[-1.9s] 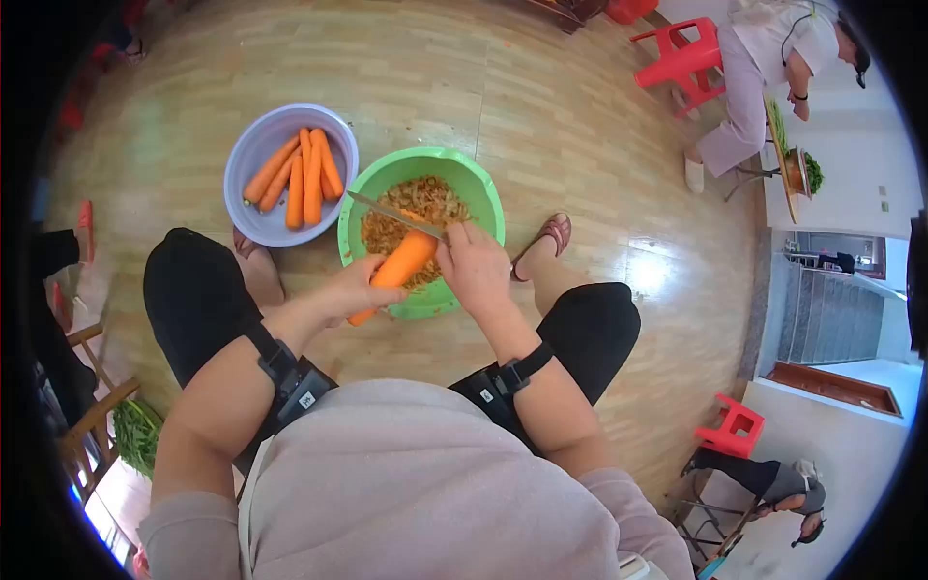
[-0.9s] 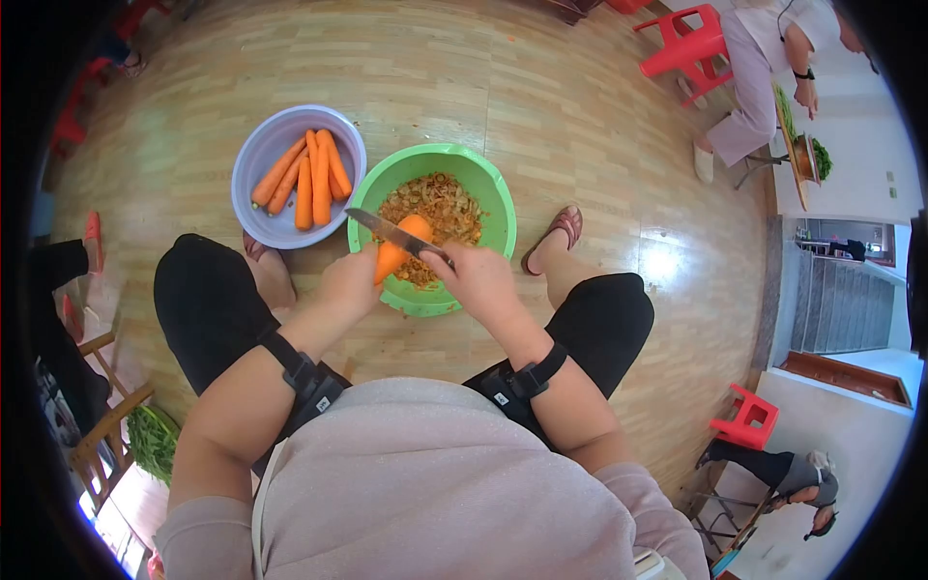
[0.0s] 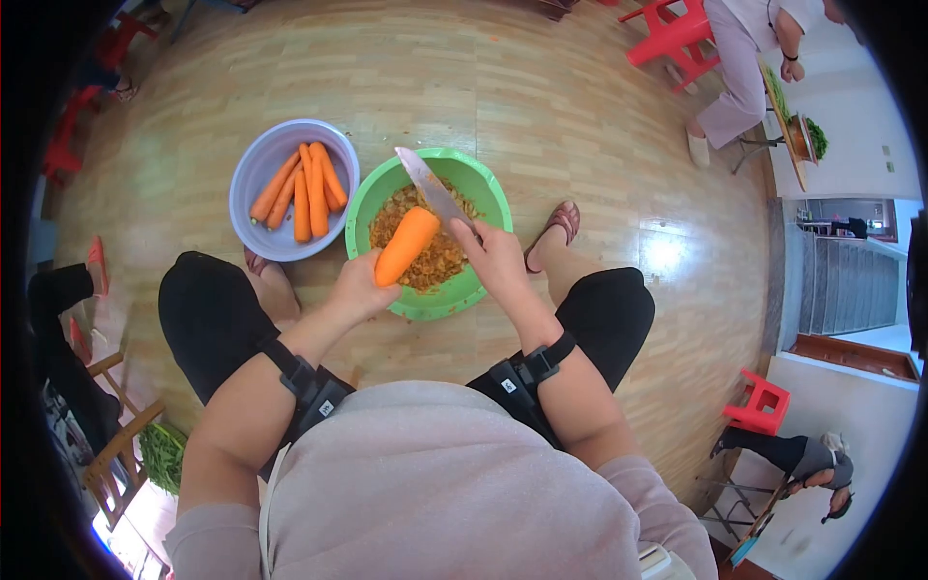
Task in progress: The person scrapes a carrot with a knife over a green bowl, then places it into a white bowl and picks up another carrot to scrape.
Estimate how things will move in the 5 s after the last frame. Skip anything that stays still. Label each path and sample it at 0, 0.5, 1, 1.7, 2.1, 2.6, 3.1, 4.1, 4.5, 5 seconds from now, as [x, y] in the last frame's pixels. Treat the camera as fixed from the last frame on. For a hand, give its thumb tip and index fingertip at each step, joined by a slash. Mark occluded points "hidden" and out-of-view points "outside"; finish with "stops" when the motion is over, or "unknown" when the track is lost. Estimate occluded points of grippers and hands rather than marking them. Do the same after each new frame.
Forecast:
kitchen knife: [438, 196] [452, 177] [450, 209] [389, 241] [439, 197] [447, 189] [447, 200] [445, 187] [405, 207] [387, 224]
thick orange carrot: [405, 248] [410, 250] [396, 243] [376, 256] [380, 255] [385, 257] [390, 258] [385, 255] [386, 257] [373, 250]
left hand: [396, 288]/[393, 268] [402, 291]/[406, 259] [396, 285]/[402, 260] [397, 268]/[390, 252] [395, 259]/[397, 253] [404, 280]/[406, 258] [412, 281]/[410, 253] [399, 264]/[404, 255] [393, 244]/[405, 251] [361, 221]/[388, 258]
right hand: [456, 224]/[465, 240] [468, 212]/[469, 238] [471, 226]/[482, 242] [421, 256]/[437, 262] [459, 223]/[468, 234] [464, 220]/[470, 233] [463, 226]/[468, 240] [463, 217]/[469, 233] [435, 239]/[445, 247] [425, 247]/[433, 248]

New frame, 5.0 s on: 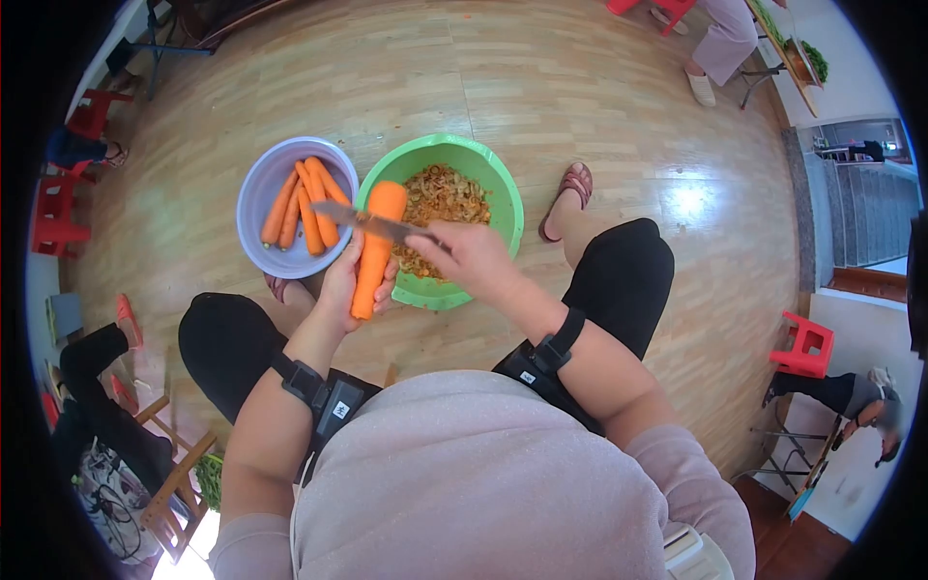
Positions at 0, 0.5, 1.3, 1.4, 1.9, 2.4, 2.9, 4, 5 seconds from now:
kitchen knife: [377, 225] [415, 197] [431, 199] [435, 198] [438, 208] [432, 206] [425, 216] [428, 198] [456, 197]
thick orange carrot: [376, 251] [379, 251] [366, 250] [355, 245] [348, 264] [295, 197] stops
long carrot with green stub: [278, 209] [278, 209] [278, 209] [278, 209] [278, 209] [278, 209] [275, 206] [271, 151] [452, 196]
slim orange carrot: [309, 220] [309, 220] [309, 220] [309, 220] [309, 220] [312, 231] [309, 242] stops
left hand: [352, 227]/[386, 257] [355, 232]/[396, 248] [367, 241]/[385, 249] [356, 241]/[366, 243] [352, 257]/[356, 264] [325, 239]/[311, 232] [273, 232]/[265, 218] [261, 170]/[280, 169] [444, 259]/[443, 225]
right hand: [417, 239]/[429, 238] [433, 216]/[441, 222] [453, 217]/[465, 225] [452, 217]/[466, 223] [461, 224]/[479, 230] [457, 222]/[475, 228] [446, 228]/[464, 232] [453, 217]/[466, 218] [464, 215]/[471, 219]

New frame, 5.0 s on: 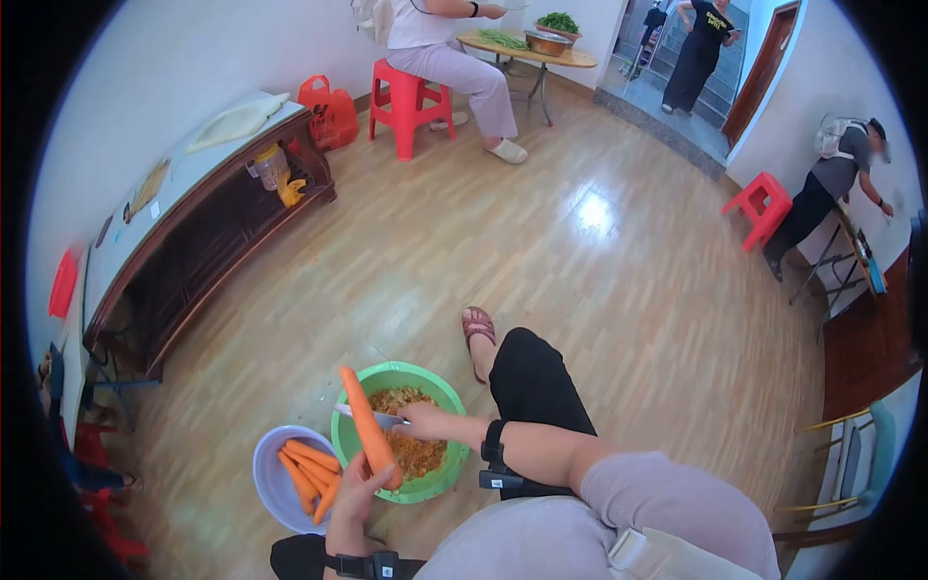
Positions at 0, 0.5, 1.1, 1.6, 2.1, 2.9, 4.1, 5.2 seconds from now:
kitchen knife: [381, 419] [382, 384] [365, 428] [365, 425] [358, 446] [360, 475] [381, 414] [358, 444]
long carrot with green stub: [370, 426] [354, 448] [367, 459] [377, 471] [365, 471] [368, 473] [374, 471] [374, 479]
left hand: [390, 466]/[380, 445] [373, 484]/[365, 460] [385, 482]/[377, 466] [390, 490]/[382, 476] [374, 485]/[373, 478] [376, 490]/[374, 484] [382, 493]/[376, 483] [389, 497]/[378, 483]
right hand: [393, 427]/[403, 424] [400, 399]/[406, 403] [396, 436]/[401, 438] [386, 432]/[396, 430] [381, 446]/[394, 442] [382, 474]/[396, 465] [397, 419]/[413, 415] [379, 445]/[400, 440]

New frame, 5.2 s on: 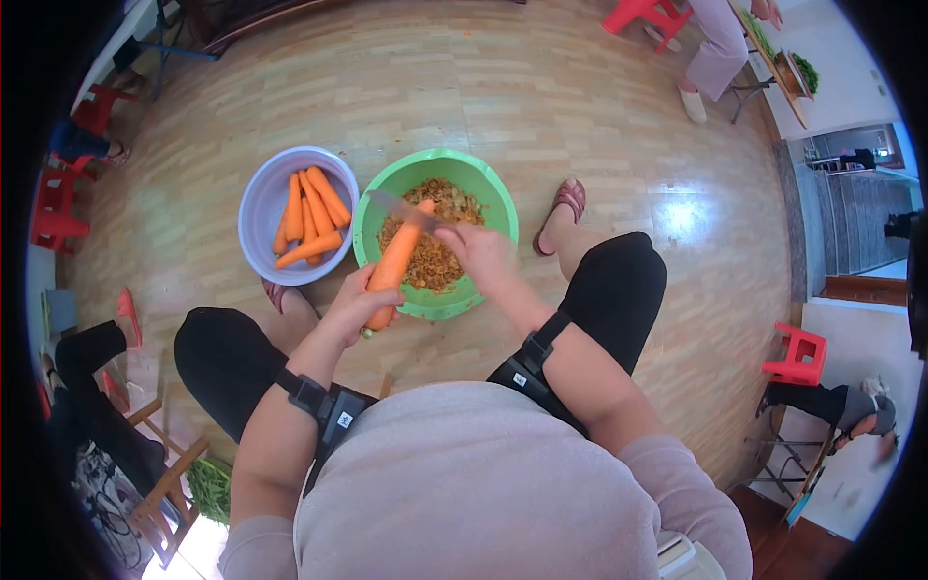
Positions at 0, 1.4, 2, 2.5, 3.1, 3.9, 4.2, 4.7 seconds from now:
kitchen knife: [413, 216] [449, 210] [422, 222] [383, 263] [413, 232] [444, 201] [387, 243] [456, 211]
left hand: [402, 298]/[397, 272] [400, 301]/[394, 280] [396, 302]/[387, 278] [395, 293]/[384, 269] [384, 285]/[383, 262] [394, 287]/[395, 268] stops
right hand: [439, 233]/[459, 244] [465, 225]/[481, 237] [445, 238]/[462, 246] [409, 275]/[431, 277] [433, 243]/[438, 249] [460, 223]/[468, 231] [413, 256]/[429, 261] [466, 228]/[481, 236]

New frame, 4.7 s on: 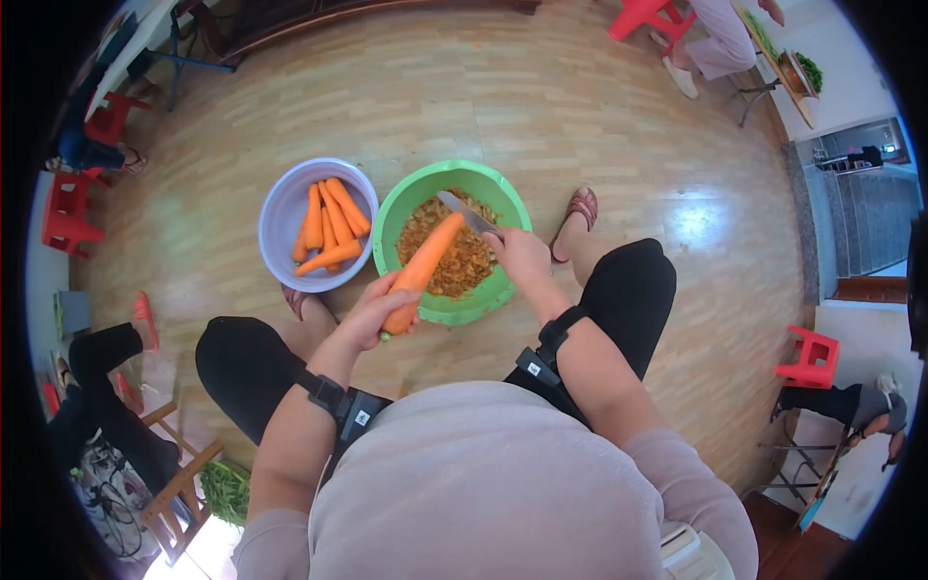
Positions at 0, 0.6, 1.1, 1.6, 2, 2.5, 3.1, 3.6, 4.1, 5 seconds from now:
kitchen knife: [473, 220] [456, 213] [443, 215] [445, 210] [406, 263] [457, 216] [471, 217] [408, 266] [443, 225] [411, 271]
long carrot with green stub: [420, 271] [412, 272] [400, 270] [402, 266] [404, 263] [412, 270] [423, 273] [407, 265] stops
left hand: [415, 293]/[419, 282] [409, 285]/[414, 277] [390, 277]/[402, 276] [393, 277]/[405, 273] [404, 281]/[407, 269] [414, 291]/[411, 276] [421, 299]/[417, 280] [412, 287]/[407, 270] [411, 289]/[406, 268] [412, 294]/[404, 271]
right hand: [483, 236]/[497, 244] [470, 232]/[484, 240] [459, 235]/[472, 243] [465, 230]/[483, 244] [432, 272]/[453, 272] [473, 233]/[492, 239] [487, 233]/[504, 241] [432, 278]/[456, 279] [466, 241]/[481, 247] [438, 279]/[453, 280]

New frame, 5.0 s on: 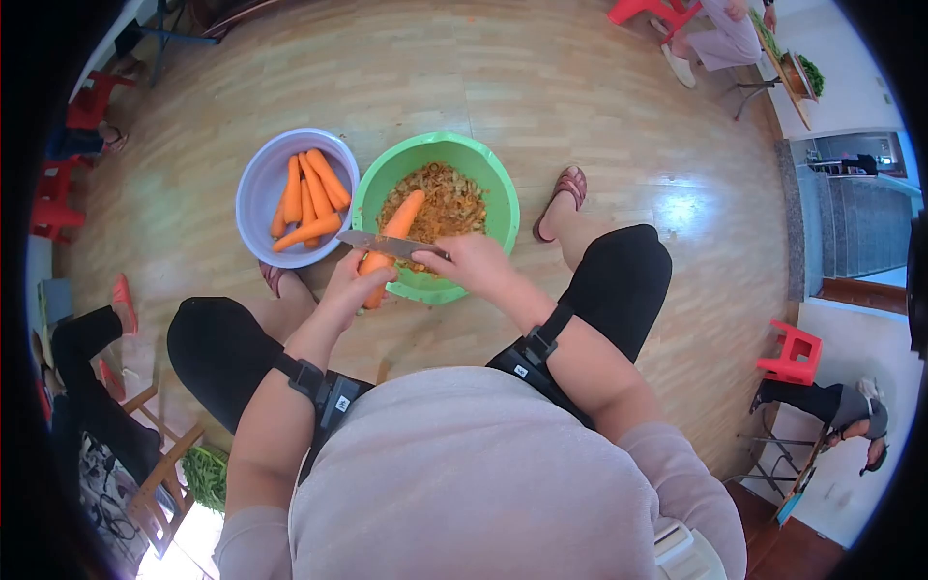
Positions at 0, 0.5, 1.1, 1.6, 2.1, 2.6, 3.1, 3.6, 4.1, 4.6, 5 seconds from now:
kitchen knife: [392, 246] [421, 204] [435, 198] [440, 197] [444, 195] [433, 196] [422, 192] [450, 172] [454, 182] [445, 189] [417, 206]
left hand: [392, 271]/[384, 246] [390, 274]/[381, 249] [388, 269]/[381, 247] [389, 268]/[386, 254] [393, 271]/[393, 255] [390, 265]/[396, 256] [381, 259]/[395, 257] [378, 259]/[396, 249] [381, 262]/[394, 253] [395, 280]/[395, 261] [390, 271]/[382, 248]
right hand: [420, 256]/[436, 256] [441, 224]/[458, 233] [452, 218]/[469, 228] [452, 217]/[472, 226] [458, 214]/[473, 224] [453, 218]/[467, 228] [446, 215]/[454, 223] [468, 198]/[476, 212] [468, 200]/[479, 213] [463, 208]/[479, 221] [444, 219]/[460, 229]

